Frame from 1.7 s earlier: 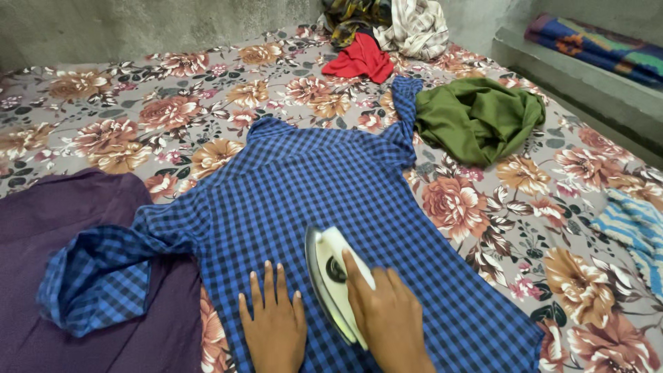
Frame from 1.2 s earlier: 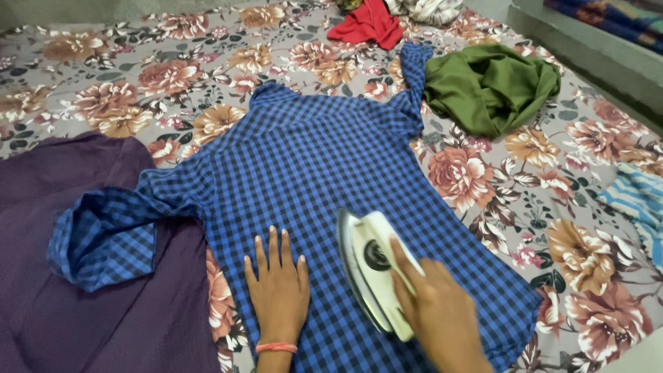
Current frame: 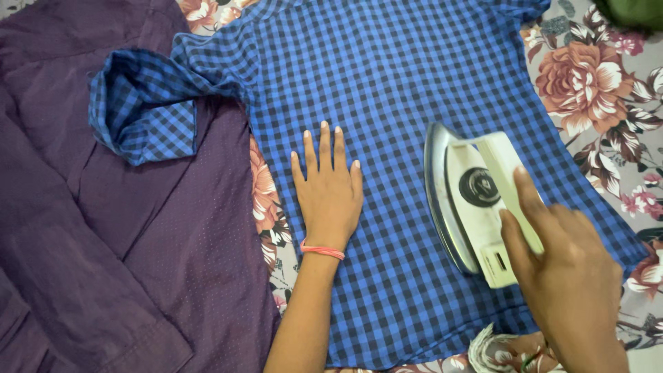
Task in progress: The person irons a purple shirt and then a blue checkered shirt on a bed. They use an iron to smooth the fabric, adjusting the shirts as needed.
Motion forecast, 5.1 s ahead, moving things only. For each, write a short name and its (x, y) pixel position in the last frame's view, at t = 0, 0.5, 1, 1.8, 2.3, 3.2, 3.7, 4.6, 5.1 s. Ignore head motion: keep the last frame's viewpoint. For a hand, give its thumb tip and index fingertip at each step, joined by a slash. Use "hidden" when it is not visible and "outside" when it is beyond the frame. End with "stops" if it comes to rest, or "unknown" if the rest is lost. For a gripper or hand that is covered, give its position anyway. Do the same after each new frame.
white clothes iron: (482, 205) (492, 146) (537, 203) (569, 178) (581, 216) (594, 229) (596, 276) (426, 157) (466, 205)
right hand: (504, 218)/(519, 173) (514, 147)/(533, 107) (564, 215)/(589, 174) (596, 186)/(627, 146) (610, 228)/(646, 199) (620, 239)/(661, 215) (625, 289)/outside (449, 165)/(456, 119) (493, 221)/(503, 174)

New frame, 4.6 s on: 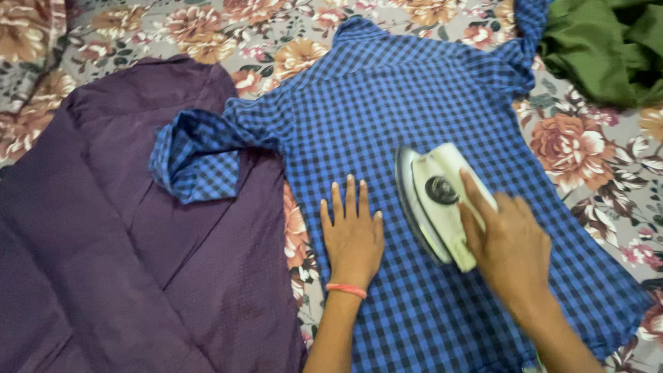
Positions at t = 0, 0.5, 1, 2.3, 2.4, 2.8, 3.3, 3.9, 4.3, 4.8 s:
white clothes iron: (441, 205) (477, 249) (492, 216) (582, 286) (596, 306) (593, 261) (643, 358) outside outside (657, 214)
left hand: (380, 215)/(361, 183) (380, 215)/(362, 183) (378, 215)/(360, 184) (454, 261)/(446, 221) (453, 261)/(445, 220) (451, 260)/(445, 220) (452, 258)/(447, 219) (452, 256)/(445, 217) (449, 255)/(443, 217) (446, 255)/(441, 216)
right hand: (461, 213)/(465, 174) (503, 264)/(509, 222) (511, 221)/(519, 183) (605, 311)/(625, 270) (618, 324)/(643, 287) (616, 274)/(638, 235) outside outside/(654, 207) (615, 240)/(621, 221) (543, 238)/(558, 212)

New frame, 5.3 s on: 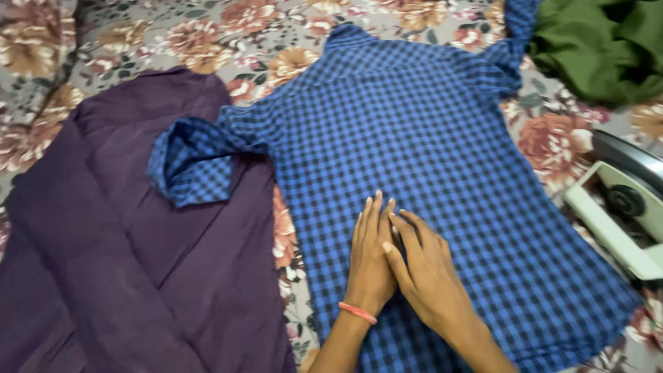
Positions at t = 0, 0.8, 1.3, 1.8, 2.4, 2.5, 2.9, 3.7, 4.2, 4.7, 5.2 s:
blue checkered shirt: (409, 192) (409, 192) (409, 192) (409, 192) (395, 172) (399, 171) (396, 170) (405, 171) (410, 183) (415, 194) (415, 197)
left hand: (395, 233)/(389, 201) (263, 199)/(253, 178) (222, 217)/(212, 200) (184, 240)/(199, 209) (251, 194)/(271, 177) (267, 187)/(291, 171) (293, 168)/(317, 160) (270, 135)/(282, 124) (271, 138)/(286, 124) (274, 140)/(286, 127) (277, 140)/(289, 128)
right hand: (388, 249)/(396, 218) (263, 224)/(267, 199) (233, 218)/(231, 191) (206, 225)/(192, 215) (242, 109)/(234, 105) (302, 77)/(290, 73) (419, 89)/(412, 73) (425, 214)/(460, 177) (463, 202)/(462, 197) (479, 213)/(475, 201) (442, 265)/(462, 224)

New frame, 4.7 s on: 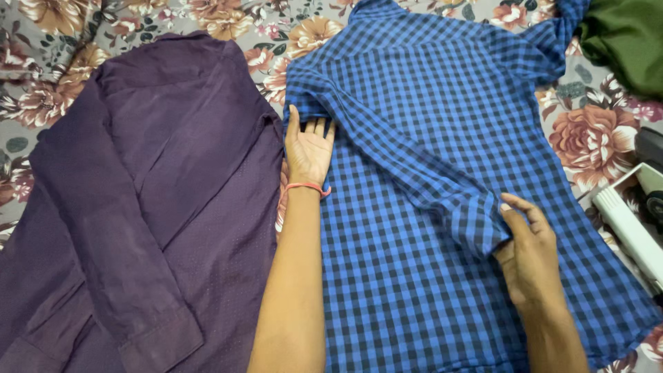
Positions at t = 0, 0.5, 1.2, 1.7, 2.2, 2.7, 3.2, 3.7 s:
left hand: (291, 112)/(305, 99) (295, 112)/(309, 101) (299, 112)/(309, 106) (306, 110)/(309, 102) (303, 113)/(308, 105) (293, 119)/(309, 107) (291, 119)/(309, 107) (284, 115)/(298, 105)
right hand: (503, 207)/(500, 193) (455, 258)/(482, 217) (508, 231)/(511, 225) (507, 238)/(507, 227) (549, 253)/(544, 240) (543, 271)/(535, 258) (537, 266)/(547, 260) (515, 304)/(519, 275)

